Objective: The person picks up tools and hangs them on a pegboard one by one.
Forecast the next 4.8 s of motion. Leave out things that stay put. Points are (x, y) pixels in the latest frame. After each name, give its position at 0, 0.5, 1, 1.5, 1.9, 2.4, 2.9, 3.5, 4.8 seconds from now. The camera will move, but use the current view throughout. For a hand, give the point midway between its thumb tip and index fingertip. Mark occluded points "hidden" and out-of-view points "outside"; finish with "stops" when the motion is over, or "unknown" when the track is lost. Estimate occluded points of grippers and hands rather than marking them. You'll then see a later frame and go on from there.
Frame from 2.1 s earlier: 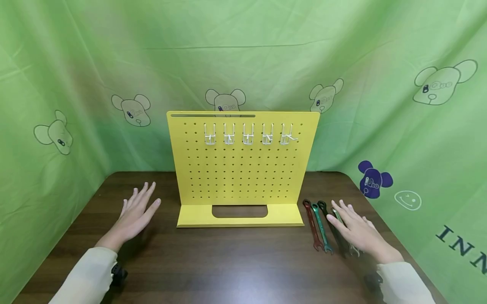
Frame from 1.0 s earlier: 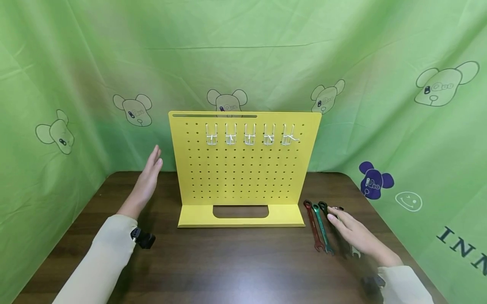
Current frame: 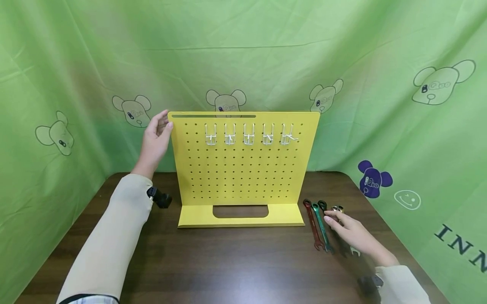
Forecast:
red combination wrench: (313, 225) (313, 225) (313, 225) (313, 225) (313, 224) (314, 225) (316, 223) (317, 223) (297, 201)
right hand: (338, 215) (334, 220) (329, 227) (326, 227) (327, 228) (330, 228) (328, 227) (328, 225) (307, 205)

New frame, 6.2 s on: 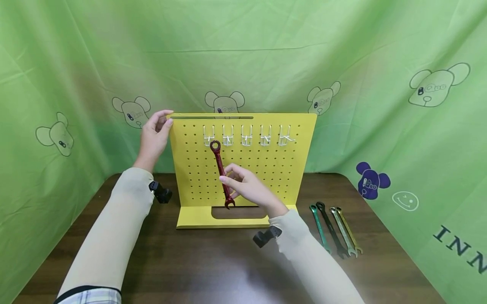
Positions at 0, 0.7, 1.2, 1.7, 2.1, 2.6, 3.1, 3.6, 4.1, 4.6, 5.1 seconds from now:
red combination wrench: (222, 175) (216, 171) (215, 169) (212, 166) (211, 164) stops
right hand: (233, 178) (226, 174) (225, 173) (224, 170) (224, 169) (228, 169) (236, 172) (253, 179) (278, 189) (308, 201) (326, 212)

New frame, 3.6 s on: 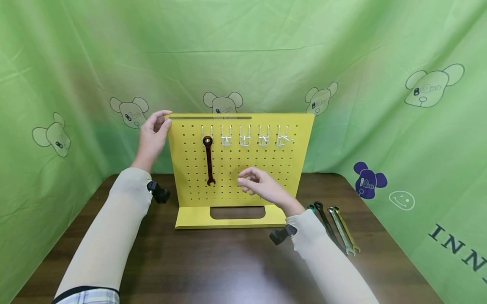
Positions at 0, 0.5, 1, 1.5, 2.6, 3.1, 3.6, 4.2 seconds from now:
right hand: (251, 179) (276, 189) (306, 201) (324, 212) (330, 225) stops

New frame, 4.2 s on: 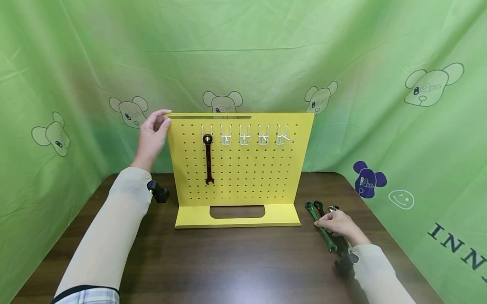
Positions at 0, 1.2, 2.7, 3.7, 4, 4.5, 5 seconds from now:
green combination wrench: (320, 226) (312, 215) (241, 175) (232, 168) (229, 165) stops
right hand: (330, 226) (321, 213) (252, 176) (243, 167) stops

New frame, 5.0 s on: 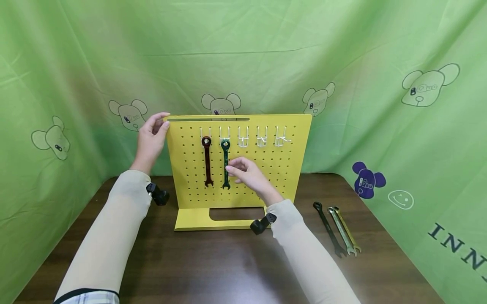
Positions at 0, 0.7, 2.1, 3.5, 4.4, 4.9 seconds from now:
right hand: (240, 166) (251, 169) (318, 198) (342, 225) stops

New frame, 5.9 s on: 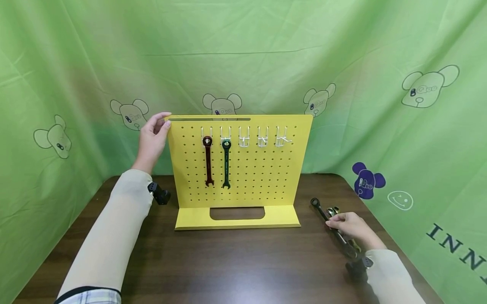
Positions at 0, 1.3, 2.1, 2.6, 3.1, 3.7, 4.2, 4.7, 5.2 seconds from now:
black combination wrench: (332, 225) (310, 205) (270, 187) (256, 176) (252, 172) (248, 171) (245, 168) (244, 166) (243, 164)
right hand: (340, 224) (320, 204) (282, 188) (267, 175) (262, 171) (260, 170) stops

